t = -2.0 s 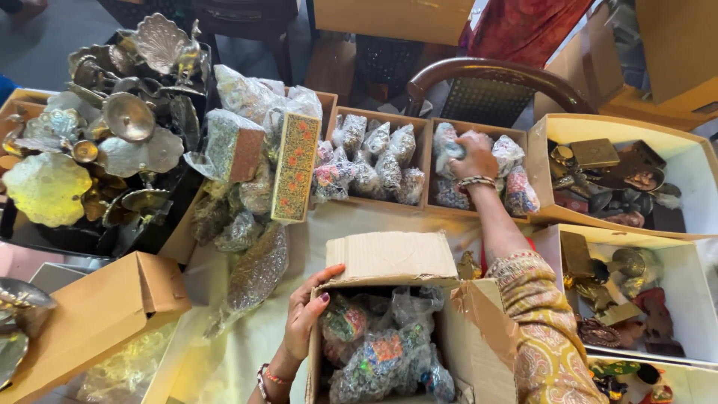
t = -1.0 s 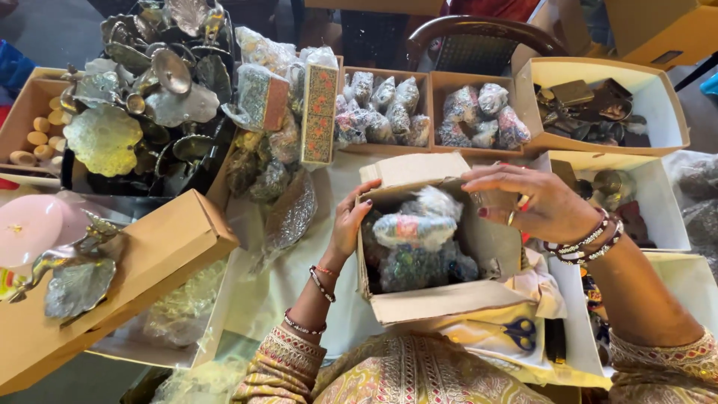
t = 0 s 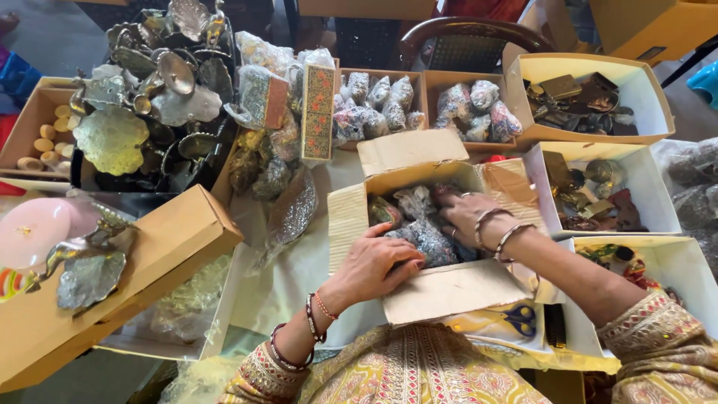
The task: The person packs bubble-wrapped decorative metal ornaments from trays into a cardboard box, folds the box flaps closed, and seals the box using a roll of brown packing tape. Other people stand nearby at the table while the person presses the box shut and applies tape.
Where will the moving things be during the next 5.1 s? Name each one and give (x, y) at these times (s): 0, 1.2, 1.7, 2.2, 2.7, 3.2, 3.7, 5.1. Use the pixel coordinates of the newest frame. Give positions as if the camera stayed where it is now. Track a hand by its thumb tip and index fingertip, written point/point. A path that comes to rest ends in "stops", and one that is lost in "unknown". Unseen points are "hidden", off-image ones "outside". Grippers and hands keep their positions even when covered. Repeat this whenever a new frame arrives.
bunch of bubble-wrapped ornaments: (453, 105) (453, 105) (453, 105) (449, 93) (442, 116) (436, 117) (475, 94) (458, 194)
left hand: (418, 266)/(416, 263) (412, 232)/(407, 190) (414, 233)/(405, 200) (413, 236)/(406, 207) (415, 233)/(410, 203) (422, 228)/(415, 203) (421, 225)/(416, 199) (410, 222)/(411, 193)
right hand: (452, 226)/(447, 215) (526, 182)/(519, 172) (475, 105)/(478, 105) (452, 94)/(462, 89) (450, 138)/(455, 125) (440, 116)/(467, 114) (506, 87)/(479, 90) (515, 197)/(502, 162)

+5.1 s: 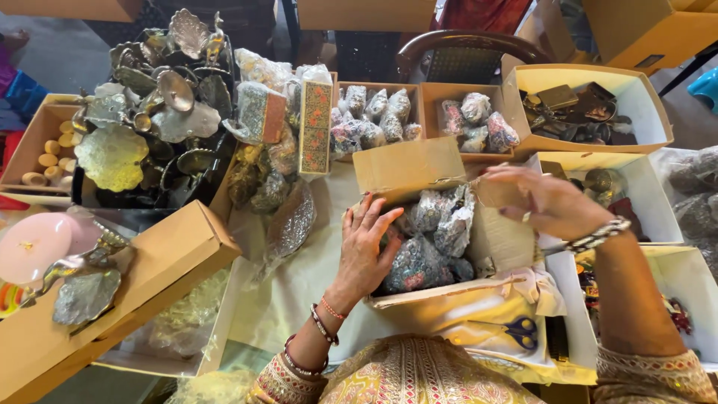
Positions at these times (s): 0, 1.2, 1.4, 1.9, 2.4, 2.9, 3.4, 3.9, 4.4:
bunch of bubble-wrapped ornaments: (468, 111) (467, 106) (462, 110) (497, 89) (419, 203) (463, 208) (452, 220) stops
left hand: (399, 239)/(399, 210) (409, 257)/(398, 222) (409, 254)/(399, 220) (406, 226)/(379, 184) (420, 238)/(399, 186) (429, 247)/(434, 203) (416, 225)/(416, 192) (428, 226)/(419, 192) (416, 209)/(404, 221)
right hand: (502, 215)/(488, 179) (448, 133)/(460, 111) (456, 118)/(463, 106) (499, 154)/(501, 113) (439, 227)/(434, 199) (517, 209)/(514, 190) (516, 241)/(502, 230) (514, 232)/(493, 232) (500, 240)/(466, 232)

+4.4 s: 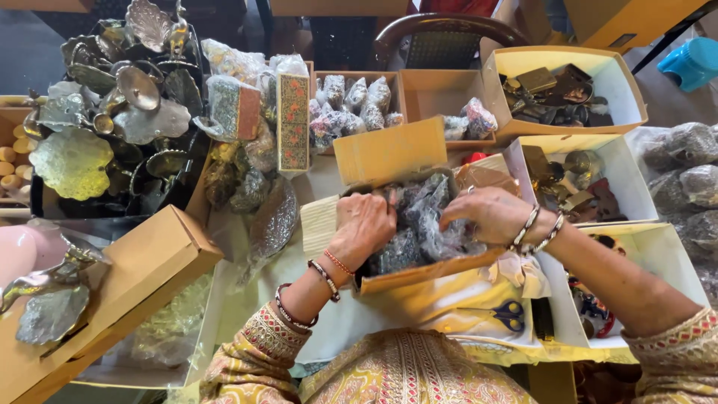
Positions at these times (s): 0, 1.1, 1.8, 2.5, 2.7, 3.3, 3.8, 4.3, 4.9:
small brown cardboard box with flaps: (413, 219) (412, 219) (415, 220) (398, 216) (398, 213) (409, 210) (409, 224) (403, 228) (405, 230)
bunch of bubble-wrapped ornaments: (426, 219) (415, 215) (393, 220) (393, 220) (393, 220) hidden hidden hidden hidden
left hand: (392, 204)/(381, 217) (392, 193)/(377, 184) (392, 247)/(389, 211) (256, 257)/(281, 239) (291, 256)/(328, 232) (392, 258)/(396, 229) (394, 257)/(336, 201) (388, 249)/(375, 207) (387, 248)/(371, 207)
right hand: (477, 232)/(443, 226) (465, 219)/(434, 214) (497, 218)/(506, 182) (432, 258)/(439, 224) (432, 255)/(437, 222) (432, 175)/(465, 123) (442, 218)/(433, 194) (439, 224)/(432, 212) (443, 223)/(434, 214)

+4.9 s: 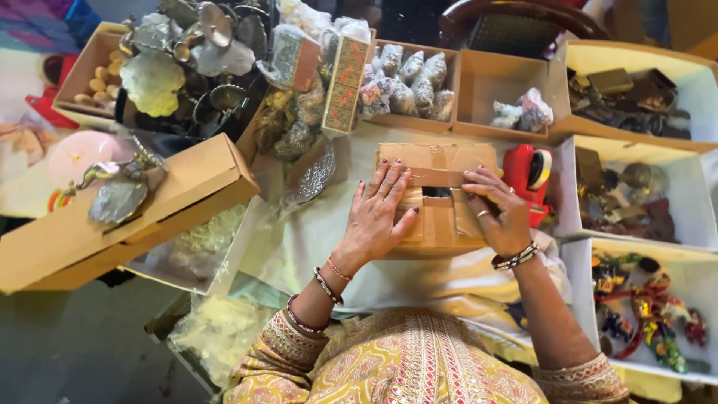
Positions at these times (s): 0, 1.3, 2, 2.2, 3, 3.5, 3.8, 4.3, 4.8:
roll of brown packing tape: hidden hidden hidden hidden (209, 253) (182, 245) (184, 238) (331, 233) (416, 227)
left hand: (413, 213)/(406, 170) (341, 233)/(330, 214) (215, 243)/(200, 224) (217, 237)/(214, 233) (230, 248)/(224, 247) (183, 260)/(186, 252) (188, 259)/(193, 246) (324, 272)/(320, 260) (374, 272)/(375, 242)
right hand: (474, 199)/(467, 188) (459, 184)/(452, 177) (484, 178)/(479, 175) (489, 179)/(483, 177) (490, 178)/(484, 174) (485, 178)/(480, 173) (474, 178)/(469, 172) (357, 244)/(351, 231) (425, 263)/(431, 256)

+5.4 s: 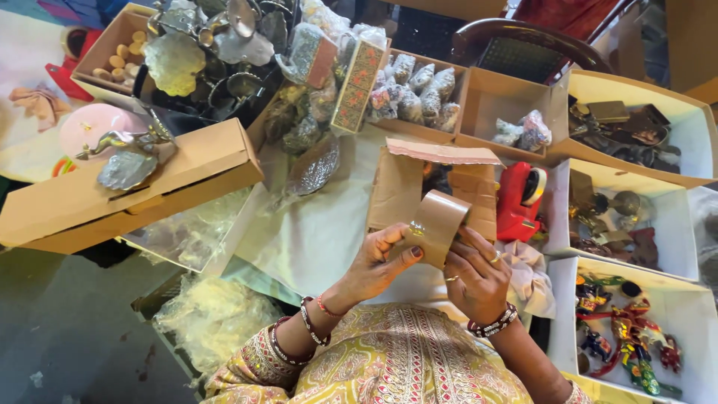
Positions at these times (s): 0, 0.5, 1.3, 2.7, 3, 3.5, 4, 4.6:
roll of brown packing tape: (435, 228) (421, 231) (423, 235) (432, 210) (445, 209) (450, 214) (445, 209) (489, 208)
left hand: (418, 252)/(428, 242) (416, 229)/(413, 244) (395, 227)/(416, 213) (405, 206)/(410, 185) (435, 245)/(431, 203) (430, 224)/(432, 226) (421, 197)/(419, 193) (448, 132)/(424, 89)
right hand: (449, 258)/(446, 251) (421, 268)/(425, 256) (472, 241)/(481, 216) (459, 231)/(457, 221) (487, 218)/(473, 210) (460, 234)/(460, 226) (455, 234)/(458, 228) (528, 229)/(527, 224)

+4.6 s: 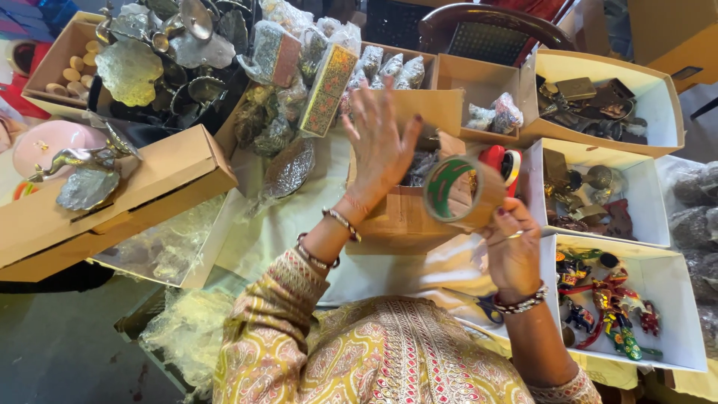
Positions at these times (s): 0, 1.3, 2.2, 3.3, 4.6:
small brown cardboard box with flaps: (409, 180) (412, 196) (405, 197) stops
roll of brown packing tape: (463, 193) (460, 196) (433, 163) (418, 160) (395, 162)
left hand: (417, 119)/(388, 76) (390, 168)/(397, 160) (428, 193)/(426, 171) (395, 152)/(410, 160) (374, 149)/(387, 141)
right hand: (503, 212)/(502, 206) (497, 204)/(487, 201) (447, 187)/(443, 184) (413, 196)/(422, 188) (423, 174)/(425, 141)

